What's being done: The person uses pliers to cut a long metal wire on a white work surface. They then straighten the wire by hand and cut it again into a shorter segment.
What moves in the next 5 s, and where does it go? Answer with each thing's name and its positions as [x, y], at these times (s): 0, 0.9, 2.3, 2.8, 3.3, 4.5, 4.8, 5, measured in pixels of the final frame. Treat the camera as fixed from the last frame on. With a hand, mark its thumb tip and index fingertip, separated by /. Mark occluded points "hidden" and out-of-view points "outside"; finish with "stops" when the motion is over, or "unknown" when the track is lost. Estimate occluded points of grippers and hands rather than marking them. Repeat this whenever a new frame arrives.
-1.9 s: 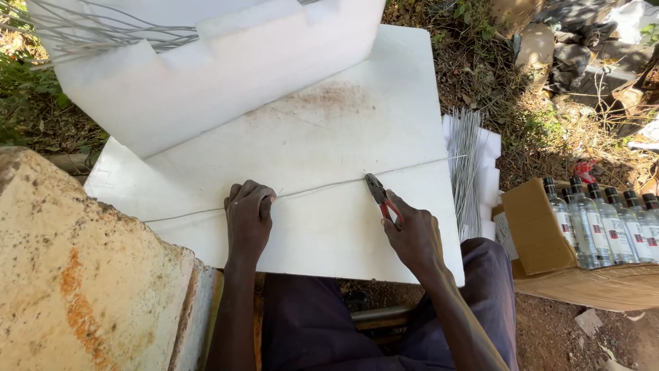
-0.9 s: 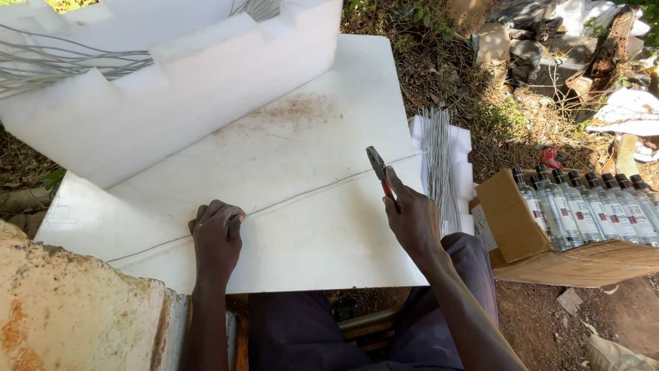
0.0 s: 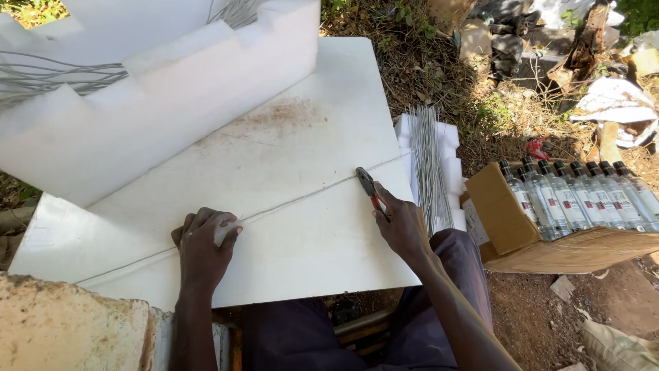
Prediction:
red-handled pliers: [372, 193] [398, 181] [389, 205] [389, 204] [375, 187] [257, 220] [245, 217] [246, 222]
long metal wire: [252, 216] [248, 214] [279, 190] [281, 198] [287, 195] [346, 180] [345, 180] [337, 178]
left hand: [238, 226]/[234, 222] [228, 221]/[237, 223] [265, 197]/[260, 185] [241, 208]/[240, 210] [250, 204]/[247, 205] [205, 225]/[205, 225] stops
right hand: [378, 214]/[375, 185] [399, 201]/[403, 170] [387, 227]/[395, 200] [386, 226]/[396, 200] [377, 211]/[380, 181] [272, 246]/[261, 212] [261, 243]/[249, 211] [262, 242]/[245, 217]

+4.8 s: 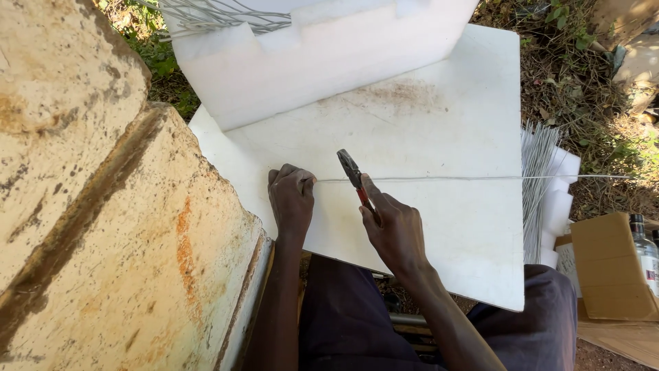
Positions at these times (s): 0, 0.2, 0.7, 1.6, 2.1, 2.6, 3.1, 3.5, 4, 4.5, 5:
red-handled pliers: [357, 182] [353, 187] [381, 200] [442, 222] [445, 190] [456, 230] [500, 204] [451, 208] [428, 197] [424, 210] [432, 214]
long metal wire: [458, 177] [451, 173] [439, 174] [448, 179] [422, 185] [387, 183] [375, 187] [382, 186] [386, 185] [371, 163] [470, 154]
left hand: [313, 178]/[313, 179] [314, 178]/[313, 179] [313, 180]/[311, 180] [377, 188]/[376, 180] [344, 184]/[346, 183] [347, 177]/[342, 177] [365, 186]/[366, 186] [367, 185]/[368, 185] [366, 183]/[367, 183] [368, 165]/[367, 168] [470, 129]/[475, 133]
right hand: [364, 211]/[362, 178] [362, 210]/[354, 182] [384, 227]/[386, 195] [441, 248]/[453, 219] [447, 218]/[456, 186] [458, 256]/[470, 225] [496, 231]/[511, 201] [454, 235]/[461, 200] [433, 227]/[437, 192] [426, 228]/[437, 205] [459, 223]/[446, 201]

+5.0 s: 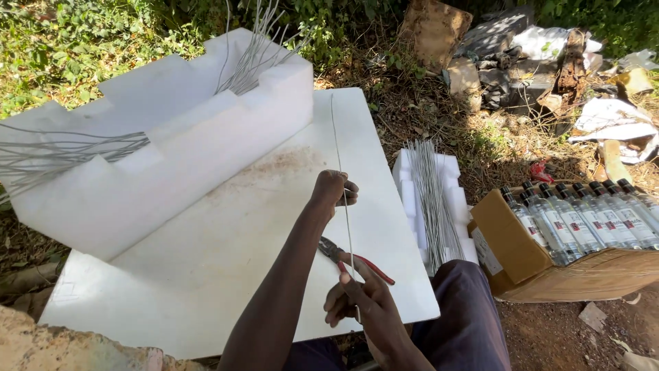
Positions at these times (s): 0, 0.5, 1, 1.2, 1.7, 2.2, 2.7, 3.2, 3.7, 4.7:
long metal wire: [345, 201] [361, 193] [425, 205] [418, 190] [416, 186] [421, 198] [507, 233] [472, 225] [465, 232] hidden
left hand: [344, 176]/[350, 178] [354, 148]/[364, 155] [335, 108]/[346, 112] [350, 110]/[361, 116] [350, 103]/[359, 107] [333, 96]/[342, 101] [376, 165]/[369, 147] [383, 165]/[377, 157] [386, 168]/[380, 160] [384, 160]/[379, 152]
right hand: [342, 271]/[335, 252] [374, 315]/[372, 319] unknown

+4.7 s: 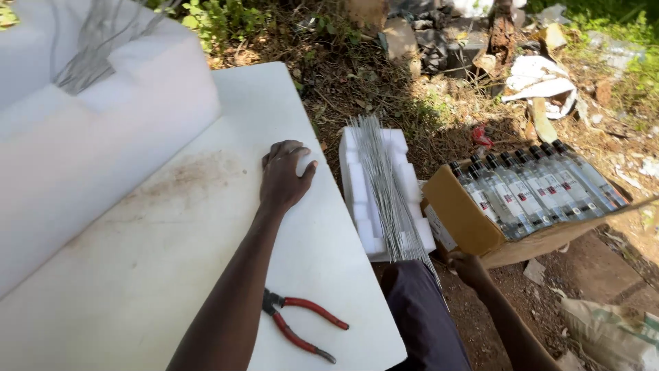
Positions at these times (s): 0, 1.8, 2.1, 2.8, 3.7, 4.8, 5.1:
long metal wire: hidden outside outside outside [251, 158] [87, 234] [88, 258]
left hand: [314, 163]/[308, 153] outside outside outside outside/[13, 174] [36, 188]/[85, 238] [11, 203]/[70, 246]

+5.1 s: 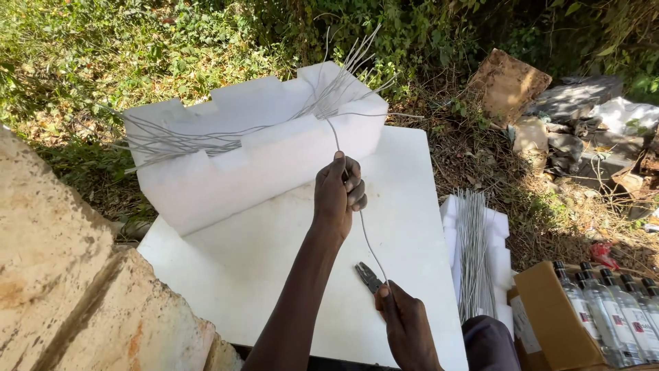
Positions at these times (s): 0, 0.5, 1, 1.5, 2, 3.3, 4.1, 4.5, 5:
long metal wire: [351, 185] [361, 198] [356, 207] [357, 206] [350, 213] [318, 233] [303, 208] [314, 214] [314, 224]
left hand: [340, 152]/[354, 176] [360, 180]/[369, 200] [355, 184]/[363, 207] [354, 178]/[361, 204] [342, 181]/[362, 197] [298, 204]/[313, 213] [282, 175]/[297, 202] [291, 182]/[310, 201] [295, 177]/[312, 205]
right hand: [384, 285]/[387, 314] [393, 287]/[378, 304] [383, 293]/[371, 313] [379, 297]/[385, 331] [383, 311]/[374, 338] [409, 336]/[401, 322] [405, 338]/[396, 318] [406, 338]/[398, 317] [409, 329]/[397, 313]

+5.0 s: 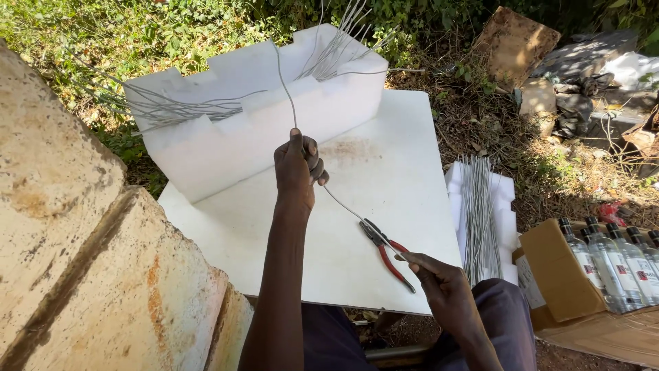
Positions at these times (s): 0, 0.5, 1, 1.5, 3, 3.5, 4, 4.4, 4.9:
long metal wire: [314, 172] [319, 171] [317, 169] [342, 161] [333, 157] [335, 158] [339, 156] [338, 154] [320, 159]
left hand: [293, 127]/[311, 153] [293, 121]/[310, 128] [279, 134]/[294, 144] [334, 150]/[354, 162] [324, 136]/[343, 159] [322, 137]/[341, 156] [326, 119]/[343, 146] [329, 124]/[345, 152] [292, 124]/[321, 131]
right hand: [410, 267]/[398, 254] [409, 271]/[398, 248] [386, 275]/[379, 253] [371, 210]/[372, 224] [373, 218]/[362, 228] [372, 217]/[357, 227] [364, 231]/[354, 258] [360, 238]/[342, 259] [381, 260]/[381, 275]

